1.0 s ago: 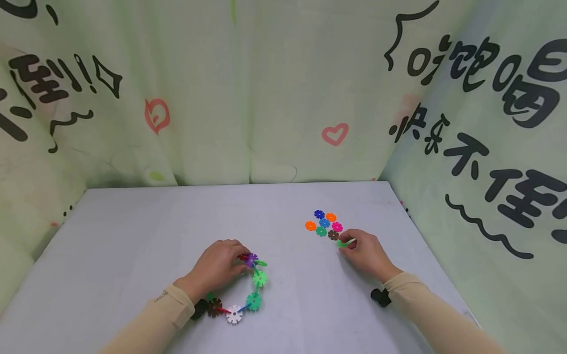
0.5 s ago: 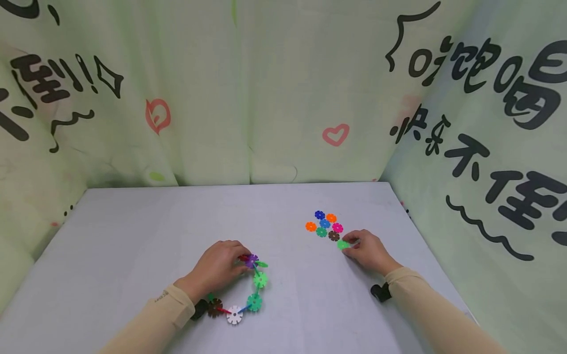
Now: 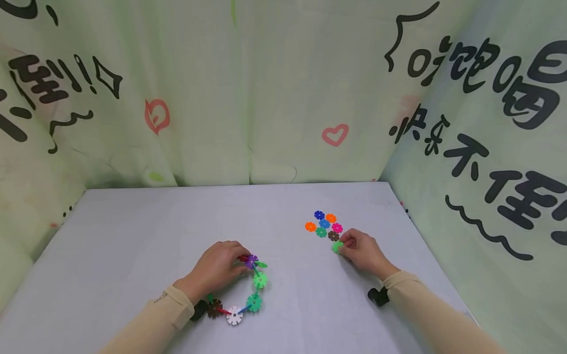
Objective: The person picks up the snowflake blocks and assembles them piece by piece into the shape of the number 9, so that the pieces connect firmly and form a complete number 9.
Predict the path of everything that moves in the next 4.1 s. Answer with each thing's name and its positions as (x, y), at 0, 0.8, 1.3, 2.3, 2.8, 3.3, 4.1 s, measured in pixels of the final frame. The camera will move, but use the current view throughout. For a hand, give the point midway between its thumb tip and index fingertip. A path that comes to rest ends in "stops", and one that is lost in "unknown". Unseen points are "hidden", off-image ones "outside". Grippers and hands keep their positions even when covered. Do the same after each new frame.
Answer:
light green snowflake block: (338, 247) (272, 263) (271, 262) (270, 260) (268, 257) (267, 259) (266, 262)
right hand: (345, 245) (283, 259) stops

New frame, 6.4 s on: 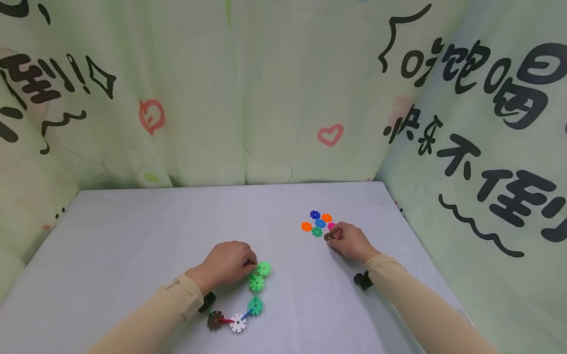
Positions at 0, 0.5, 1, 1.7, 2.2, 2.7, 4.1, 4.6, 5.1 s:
brown snowflake block: (329, 237) (321, 240) (279, 269) (276, 271) (276, 266) (275, 264) (271, 262) stops
right hand: (336, 237) (330, 240) (292, 267) (288, 270) (289, 267) (287, 265) (283, 264) stops

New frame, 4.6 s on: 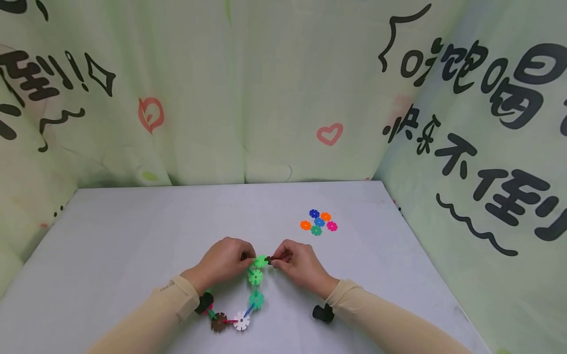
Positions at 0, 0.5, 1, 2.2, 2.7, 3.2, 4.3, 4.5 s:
pink snowflake block: (332, 226) (332, 226) (332, 226) (332, 228) (331, 233) (286, 262) (279, 263) (278, 264)
right hand: (281, 260) (280, 260) (307, 250) (340, 229) (338, 232) (296, 257) (290, 259) (288, 260)

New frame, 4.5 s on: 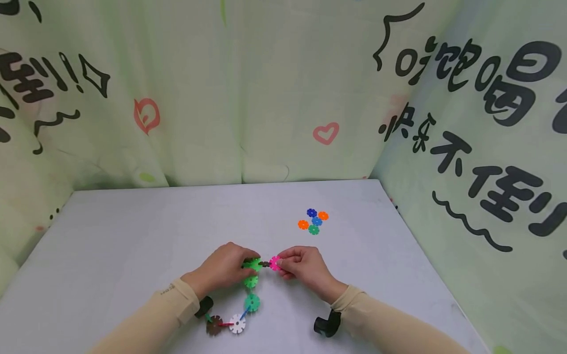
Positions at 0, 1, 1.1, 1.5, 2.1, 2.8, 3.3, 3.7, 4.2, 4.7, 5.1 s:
teal green snowflake block: (314, 229) (314, 229) (314, 229) (314, 229) (314, 229) (314, 229) (313, 229) (314, 232) (280, 261) (277, 263) (275, 262)
right hand: (286, 259) (283, 258) (283, 257) (283, 256) (282, 256) (323, 230) (320, 229) (322, 232) (290, 262) (286, 265) (284, 264)

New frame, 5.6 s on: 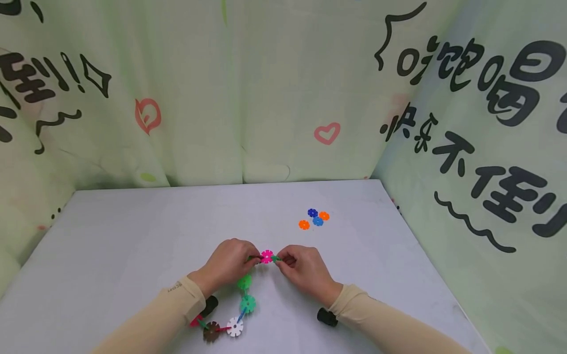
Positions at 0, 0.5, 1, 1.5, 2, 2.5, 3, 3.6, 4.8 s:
teal green snowflake block: (276, 259) (273, 257) (272, 255) (271, 258) (269, 258) stops
orange snowflake block: (304, 224) (304, 224) (304, 224) (304, 224) (304, 224) (303, 225) (304, 227) (305, 230) (275, 260)
right hand: (284, 261) (281, 259) (281, 257) (294, 250) (317, 226) (310, 225) (314, 227) (313, 229) (286, 256)

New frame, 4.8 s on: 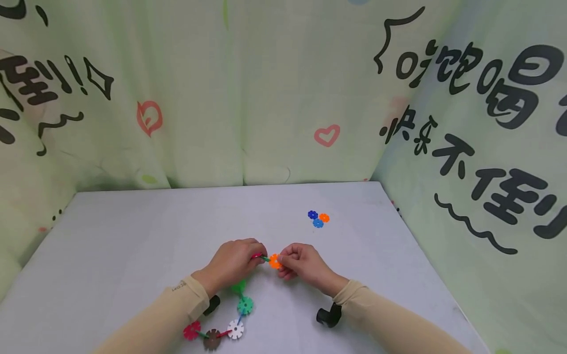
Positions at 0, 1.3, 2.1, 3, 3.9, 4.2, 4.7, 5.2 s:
light blue snowflake block: hidden hidden (319, 223) (314, 232) (281, 260) (279, 262) (278, 257) (276, 257)
right hand: (286, 258) (299, 248) (326, 223) (323, 232) (290, 262) (288, 264) (286, 261) (284, 260)

